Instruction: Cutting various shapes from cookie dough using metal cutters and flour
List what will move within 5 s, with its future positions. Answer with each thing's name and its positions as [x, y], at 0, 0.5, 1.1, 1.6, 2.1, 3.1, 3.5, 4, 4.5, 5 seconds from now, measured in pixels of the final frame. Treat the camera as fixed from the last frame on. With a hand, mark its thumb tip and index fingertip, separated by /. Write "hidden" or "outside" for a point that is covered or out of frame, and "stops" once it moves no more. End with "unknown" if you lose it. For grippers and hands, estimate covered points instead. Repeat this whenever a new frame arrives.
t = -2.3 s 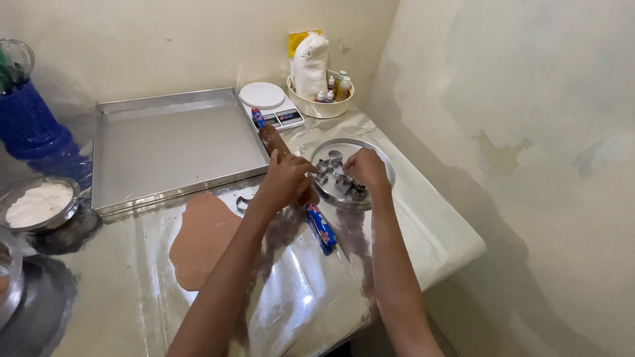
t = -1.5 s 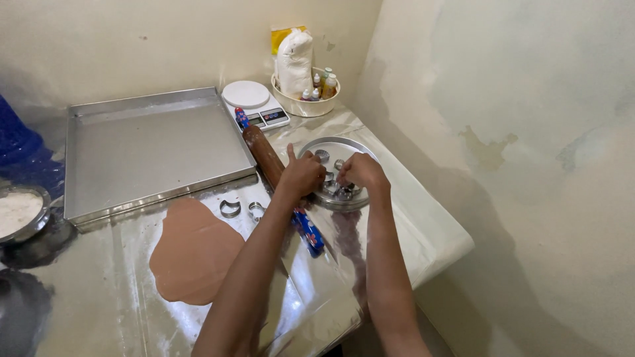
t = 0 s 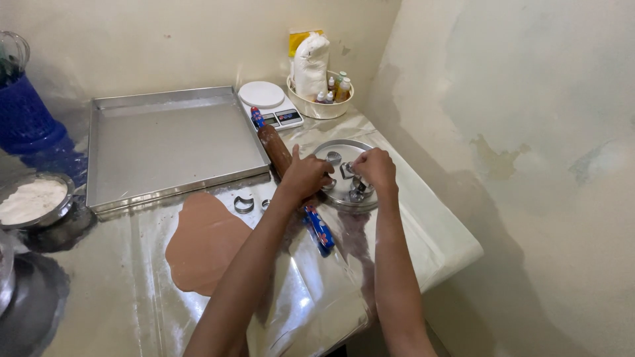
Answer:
teardrop metal cookie cutter: hidden hidden hidden [333, 163] [311, 153] [259, 193] [260, 195] [259, 194] hidden hidden
triangular metal cookie cutter: hidden hidden [329, 171] [316, 166] [291, 160] [240, 189] stops
left hand: [329, 184]/[330, 175] [337, 186]/[335, 172] [327, 175]/[324, 166] [311, 170]/[306, 162] [285, 164]/[283, 157] [232, 193]/[232, 189] [222, 196]/[229, 198] [222, 208]/[225, 196] [206, 241]/[202, 215] [198, 249]/[203, 230]
right hand: [355, 168]/[356, 167] [350, 175]/[351, 173] [345, 163]/[343, 157] [337, 166]/[335, 165] [313, 162]/[315, 157] [266, 195]/[265, 194] [277, 197]/[266, 192] [269, 196]/[257, 184] [252, 217]/[241, 206] [255, 211]/[244, 203]

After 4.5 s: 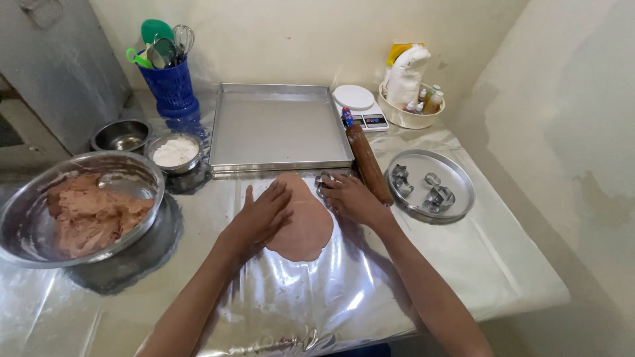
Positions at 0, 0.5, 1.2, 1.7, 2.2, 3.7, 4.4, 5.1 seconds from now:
left hand: [288, 214]/[288, 192] [282, 219]/[288, 204] [277, 217]/[275, 194] [272, 208]/[271, 200] [272, 202]/[261, 201] [266, 203]/[267, 196] stops
right hand: [330, 203]/[322, 192] [335, 198]/[326, 189] [306, 222]/[302, 196] [346, 176]/[353, 176] [340, 183]/[347, 181] [341, 212]/[331, 192] [338, 210]/[330, 191] [336, 203]/[330, 182]

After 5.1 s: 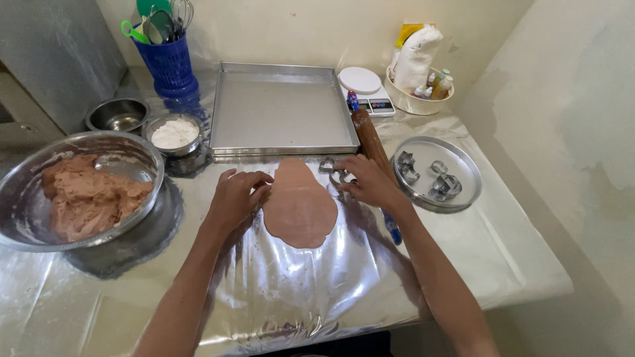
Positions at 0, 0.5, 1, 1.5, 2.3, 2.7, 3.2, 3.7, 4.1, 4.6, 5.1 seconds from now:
small steel bowl of flour: [175, 134] [175, 134] [175, 134] [180, 140] [234, 166] [241, 162] [254, 172] [247, 173] stops
crescent metal cookie cutter: [338, 178] [340, 180] [340, 182] [340, 181] [341, 183] [340, 182] [323, 171] [261, 169] [263, 175] [264, 176] [258, 165]
left hand: [267, 189]/[268, 182] [260, 181]/[260, 176] [198, 159]/[196, 143] [195, 162]/[196, 153] [236, 183]/[241, 190] [250, 185]/[250, 181] [259, 202]/[245, 154] [257, 203]/[230, 142] stops
right hand: [340, 190]/[335, 168] [343, 191]/[337, 169] [342, 194]/[336, 172] [342, 193]/[336, 172] [342, 194]/[337, 175] [341, 194]/[337, 175] [320, 183]/[318, 162] [266, 178]/[258, 161] [269, 180]/[257, 169] [271, 183]/[261, 169] [266, 172]/[257, 159]

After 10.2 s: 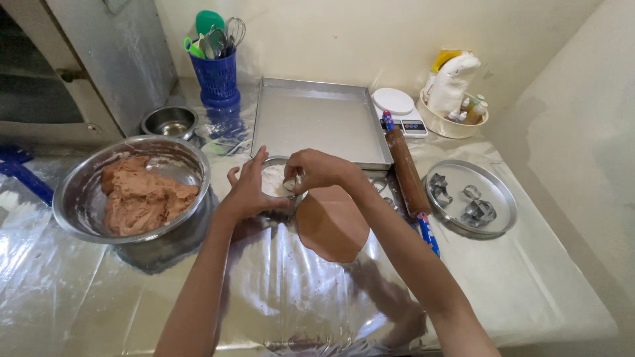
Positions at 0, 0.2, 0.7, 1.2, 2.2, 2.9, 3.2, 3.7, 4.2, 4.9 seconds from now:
crescent metal cookie cutter: [292, 182] [291, 180] [289, 180] [320, 199] [311, 206] stops
right hand: [297, 192]/[290, 178] [295, 188]/[287, 173] [294, 188]/[288, 174] [322, 200]/[321, 191] [315, 209]/[314, 198] [316, 211]/[312, 198] [316, 213]/[313, 200] [318, 213]/[312, 200] [315, 212]/[318, 199] [314, 209]/[315, 202]

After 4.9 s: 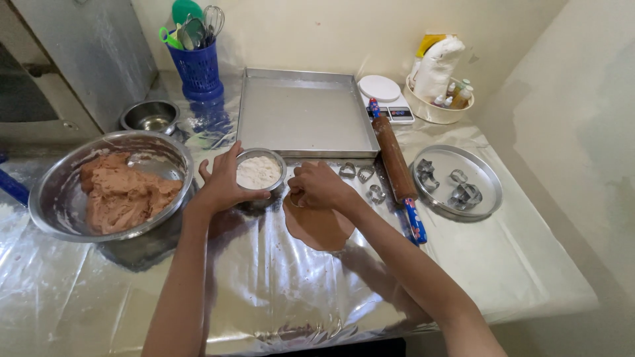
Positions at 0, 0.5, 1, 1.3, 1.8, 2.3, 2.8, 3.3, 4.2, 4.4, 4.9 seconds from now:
teardrop metal cookie cutter: [365, 174] [365, 174] [362, 171] [362, 172] [325, 157] [267, 177] [267, 178] [267, 177] [263, 170] [267, 168] [270, 166]
right hand: [301, 201]/[302, 194] [346, 156]/[343, 148] [371, 180]/[362, 164] [373, 176]/[363, 164] [329, 165]/[329, 151] [275, 179]/[270, 170] [276, 179]/[267, 169] [275, 182]/[269, 173] [272, 177]/[270, 164] [274, 174]/[273, 162] [276, 171]/[277, 160]

